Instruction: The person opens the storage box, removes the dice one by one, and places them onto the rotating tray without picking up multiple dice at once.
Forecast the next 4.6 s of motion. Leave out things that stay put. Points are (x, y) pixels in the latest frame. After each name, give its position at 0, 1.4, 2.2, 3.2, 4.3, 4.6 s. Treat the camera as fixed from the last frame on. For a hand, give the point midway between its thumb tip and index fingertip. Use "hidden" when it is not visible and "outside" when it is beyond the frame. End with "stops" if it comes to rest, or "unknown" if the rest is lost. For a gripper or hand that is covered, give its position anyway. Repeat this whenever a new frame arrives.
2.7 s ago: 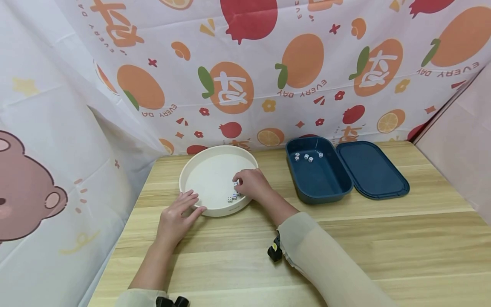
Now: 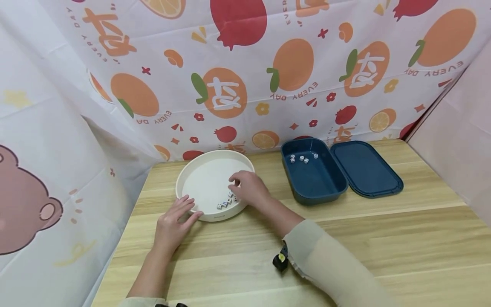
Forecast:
small white die: (315, 156) hidden (306, 169) (305, 165) (241, 171) (227, 184)
right hand: (216, 184) (295, 162) (292, 171) (293, 166) (228, 173) (213, 185)

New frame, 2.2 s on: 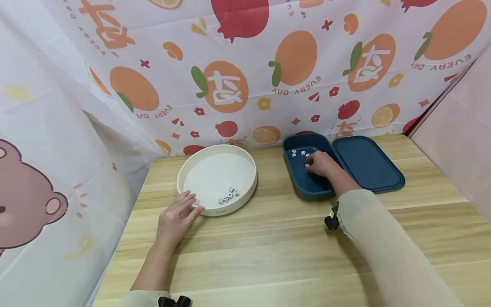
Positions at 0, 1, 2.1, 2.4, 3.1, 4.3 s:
small white die: (308, 165) (306, 161) (242, 167) (228, 180) (227, 188) (225, 191)
right hand: (293, 167) (294, 162) (228, 169) (214, 181) (214, 189) (221, 177)

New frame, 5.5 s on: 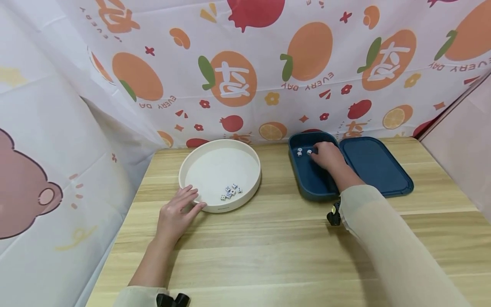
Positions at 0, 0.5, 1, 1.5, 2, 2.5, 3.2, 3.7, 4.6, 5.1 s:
small white die: hidden (313, 157) (311, 162) (306, 154) (284, 145) (252, 159) (237, 176) (238, 179) stops
right hand: (300, 151) (299, 159) (298, 164) (294, 155) (270, 146) (237, 160) (223, 178) (225, 180) (224, 180) (251, 148)

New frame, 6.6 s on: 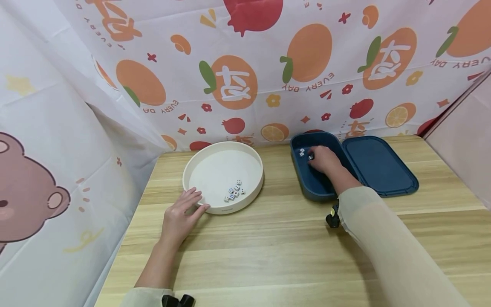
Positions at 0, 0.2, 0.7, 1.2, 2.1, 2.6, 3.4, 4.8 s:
small white die: (311, 157) (310, 158) (309, 160) (309, 159) (280, 141) (242, 170) (235, 182) (230, 184)
right hand: (296, 158) (297, 158) (297, 159) (297, 158) (267, 144) (228, 170) (222, 182) (266, 137)

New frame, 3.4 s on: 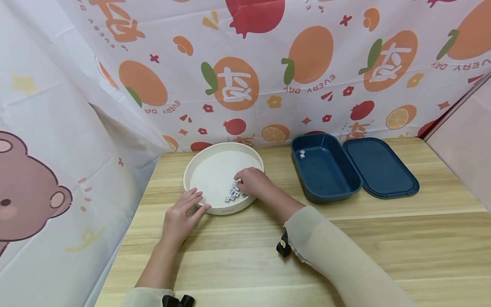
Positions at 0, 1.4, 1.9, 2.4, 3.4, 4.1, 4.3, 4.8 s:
small white die: (302, 152) hidden hidden hidden (303, 163) (276, 148) (258, 160) (247, 177)
right hand: (223, 182) (268, 138) (286, 148) (289, 158) (290, 164) (263, 148) (245, 161) (233, 177)

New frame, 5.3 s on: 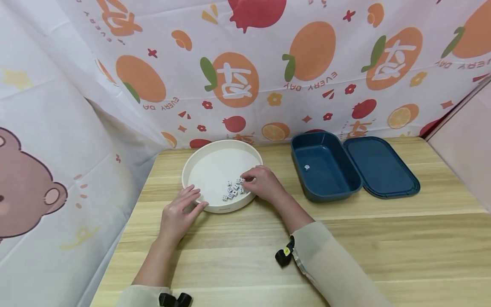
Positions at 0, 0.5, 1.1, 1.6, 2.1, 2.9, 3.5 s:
small white die: (307, 167) (307, 167) (307, 167) (307, 167) hidden hidden (275, 159)
right hand: (228, 181) (227, 182) (244, 163) (296, 154) (292, 173) (292, 172) (261, 161)

